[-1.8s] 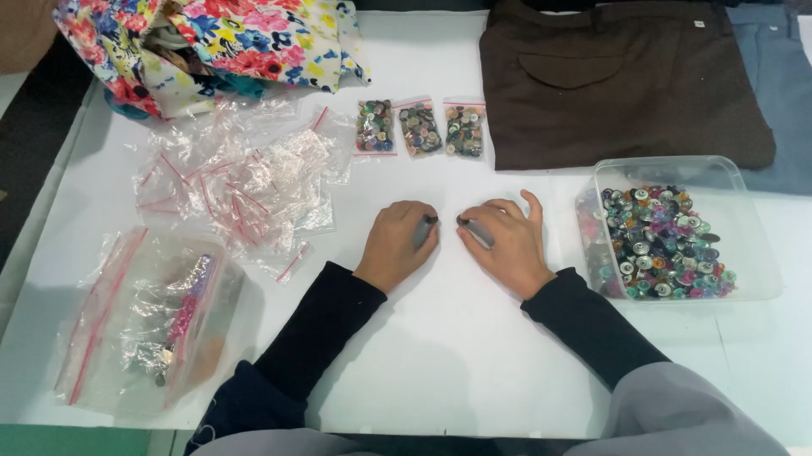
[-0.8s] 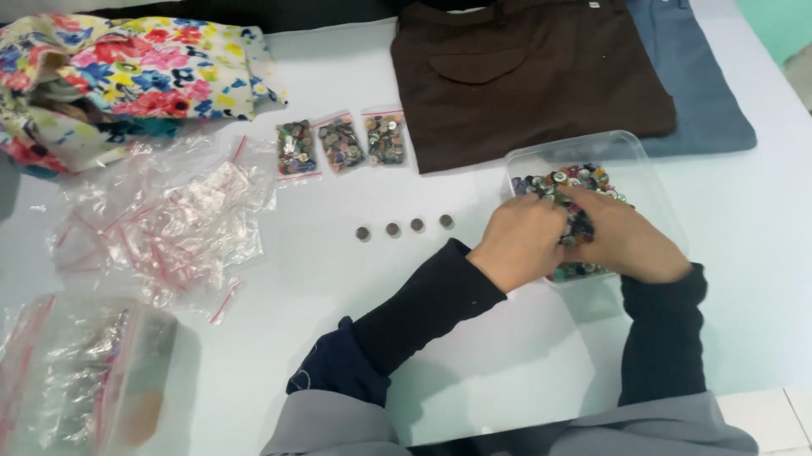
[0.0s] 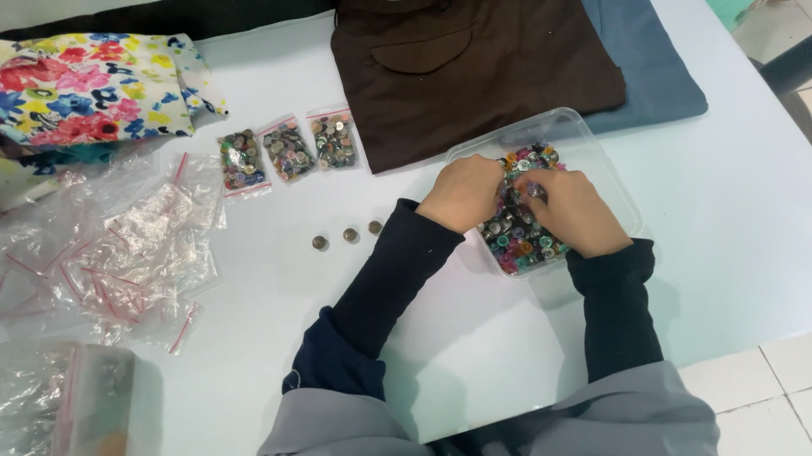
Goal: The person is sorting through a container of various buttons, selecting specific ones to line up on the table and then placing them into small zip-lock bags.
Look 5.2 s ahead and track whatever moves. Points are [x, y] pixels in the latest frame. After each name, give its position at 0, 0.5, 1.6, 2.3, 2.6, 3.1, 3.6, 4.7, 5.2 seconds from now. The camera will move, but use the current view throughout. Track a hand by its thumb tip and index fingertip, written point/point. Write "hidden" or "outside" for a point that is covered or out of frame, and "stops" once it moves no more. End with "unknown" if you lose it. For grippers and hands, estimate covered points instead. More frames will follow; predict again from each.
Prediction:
round dark metal button: hidden hidden hidden hidden hidden hidden hidden [445, 196] [289, 241]
round dark metal button: hidden hidden hidden hidden hidden hidden hidden [495, 198] [359, 304]
left hand: [492, 195]/[487, 193] [488, 197]/[505, 158] [493, 197]/[488, 196] [513, 177]/[512, 169] [510, 177]/[509, 171] [508, 198]/[509, 183] [509, 184]/[513, 181] [450, 209]/[447, 186] [293, 250]/[286, 239]
right hand: [530, 197]/[521, 184] [531, 201]/[527, 170] [520, 218]/[520, 207] [523, 181]/[520, 165] [522, 189]/[518, 167] [523, 194]/[514, 183] [530, 229]/[529, 206] [493, 213]/[494, 191] [356, 310]/[356, 300]

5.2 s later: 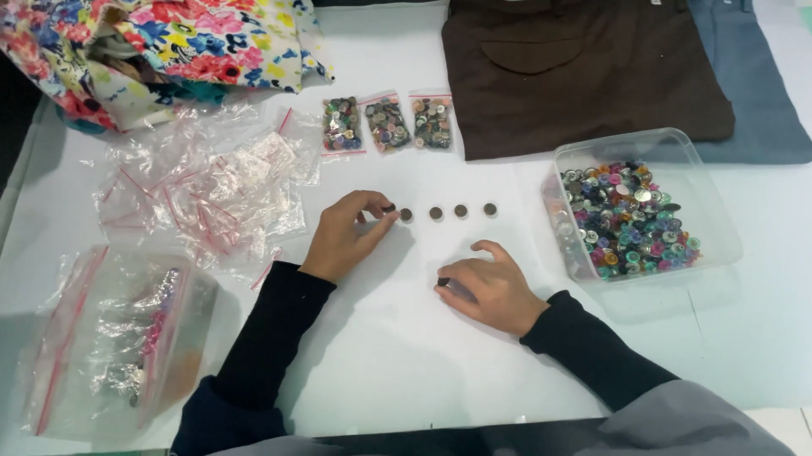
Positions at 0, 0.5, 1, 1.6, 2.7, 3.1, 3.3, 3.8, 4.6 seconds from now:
round dark metal button: [388, 208] [439, 251] [471, 229] [462, 223] stops
round dark metal button: [443, 281] [491, 227] stops
left hand: [393, 217]/[388, 206] [433, 260]/[433, 255] [466, 237]/[469, 235] [456, 238]/[463, 229] [611, 240]/[611, 199] [577, 255]/[611, 194] [574, 235]/[608, 196] [586, 191]/[607, 175] [577, 228]/[579, 225]
right hand: [440, 286]/[443, 277] [488, 238]/[495, 232] [488, 236]/[492, 230] [488, 235]/[490, 227] [606, 240]/[633, 178] [601, 248]/[616, 185] [611, 235]/[622, 181] [637, 214]/[633, 193] [610, 240]/[604, 226]

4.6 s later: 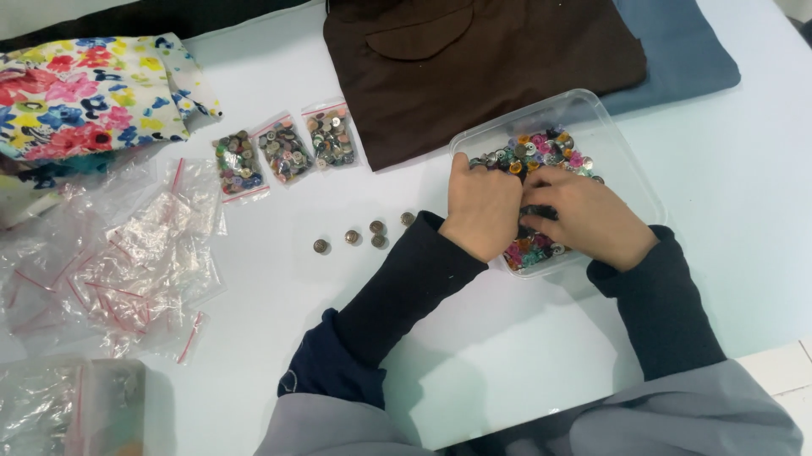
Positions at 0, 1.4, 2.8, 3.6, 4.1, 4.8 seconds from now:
round dark metal button: hidden [348, 252] [321, 254] [322, 260] [325, 259] [331, 256]
left hand: [495, 214]/[497, 211] [345, 256]/[345, 253] [321, 267]/[320, 259] [322, 269]/[317, 259] [345, 277]/[339, 269] [535, 230]/[539, 167]
right hand: [527, 222]/[519, 208] [505, 293]/[502, 279] [350, 258]/[348, 255] [349, 261]/[350, 252] [380, 255]/[364, 249] [544, 247]/[541, 191]

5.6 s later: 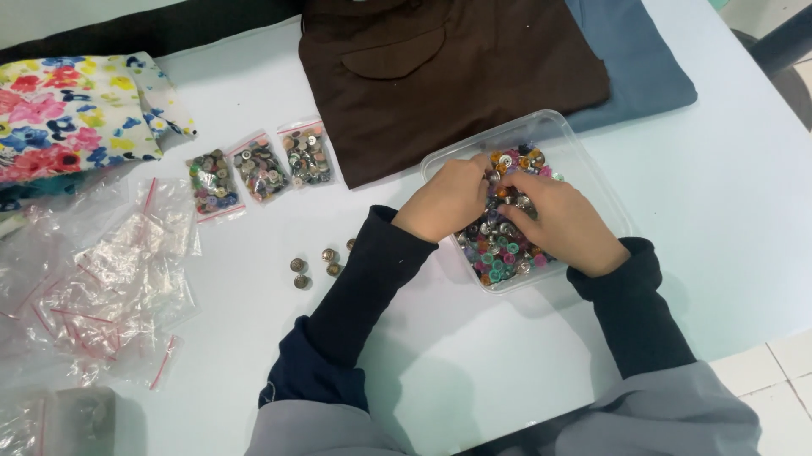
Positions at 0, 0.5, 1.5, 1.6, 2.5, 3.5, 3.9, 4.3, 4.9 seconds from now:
round dark metal button: hidden hidden hidden hidden [481, 172] [249, 292] [251, 296] [243, 285] [255, 282]
round dark metal button: hidden hidden hidden hidden [520, 195] [380, 341] [279, 310] [252, 293] hidden
left hand: [484, 176]/[484, 173] [484, 183]/[489, 177] [455, 206]/[464, 207] [455, 207]/[464, 210] [479, 182]/[487, 163] [265, 293]/[260, 286] [265, 303]/[262, 292] [266, 297]/[259, 290] [271, 296]/[268, 286]
right hand: [505, 209]/[499, 190] [521, 194]/[501, 180] [523, 182]/[504, 157] [527, 180]/[503, 155] [522, 204]/[501, 193] [389, 343]/[376, 345] [282, 317]/[281, 317] [245, 289]/[245, 289] [257, 294]/[255, 289]

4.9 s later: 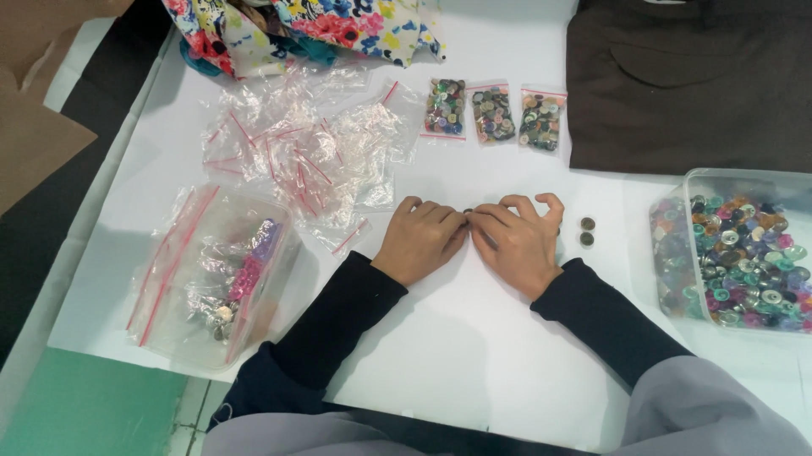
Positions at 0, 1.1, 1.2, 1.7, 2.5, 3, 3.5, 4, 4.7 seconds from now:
small clear zip-lock bag: hidden [365, 227] [365, 227] [344, 227] [374, 235] [499, 203] [511, 237] [490, 270] [478, 275]
left hand: [461, 232]/[462, 221] [400, 233]/[397, 216] [370, 239]/[368, 217] [366, 244]/[364, 223] [369, 221]/[363, 214] [510, 226]/[505, 225] [434, 180]/[479, 205] [487, 213]/[506, 230] [487, 241]/[510, 243]
right hand: [473, 223]/[473, 219] [421, 254]/[416, 238] [398, 252]/[385, 234] [371, 242]/[365, 214] [478, 246]/[493, 211] [534, 214]/[519, 213] [542, 219]/[523, 223] [509, 234]/[503, 237] [503, 241]/[492, 245]

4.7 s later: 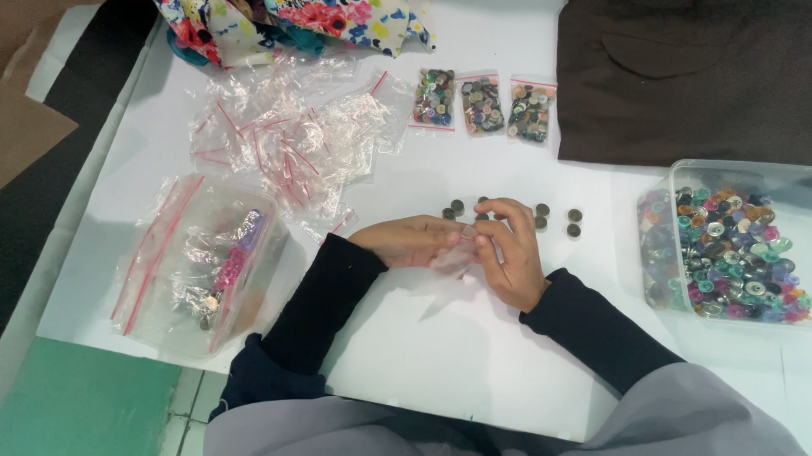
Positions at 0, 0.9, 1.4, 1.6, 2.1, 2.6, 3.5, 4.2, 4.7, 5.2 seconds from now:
small clear zip-lock bag: [452, 269] [414, 192] [418, 199] [425, 204] [461, 241] [457, 228] [430, 204] [447, 218] [486, 246] [484, 251]
round dark metal button: [483, 201] [483, 201] [483, 201] [483, 201] hidden hidden [483, 211] [500, 212] [515, 213] [458, 272]
round dark metal button: [457, 205] [457, 205] [460, 211] [461, 214] [475, 211] [460, 215] [437, 222] [441, 240] [469, 267] [473, 275]
round dark metal button: [448, 213] [448, 213] [446, 230] [457, 224] hidden hidden [438, 231] [444, 248] [471, 276] [478, 282]
left hand: [465, 234]/[491, 236] [408, 162]/[443, 161] [395, 148]/[436, 142] [403, 156]/[442, 154] [470, 207]/[490, 205] [452, 194]/[484, 190] [414, 160]/[462, 172] [433, 172]/[477, 197] [477, 209]/[515, 228] [480, 214]/[518, 234]
right hand: [482, 234]/[472, 238] [468, 230]/[475, 192] [454, 248]/[440, 239] [468, 235]/[456, 227] [494, 221]/[485, 208] [488, 219]/[486, 201] [480, 230]/[476, 221] [490, 219]/[485, 213] [527, 217]/[520, 190] [508, 226]/[505, 221]

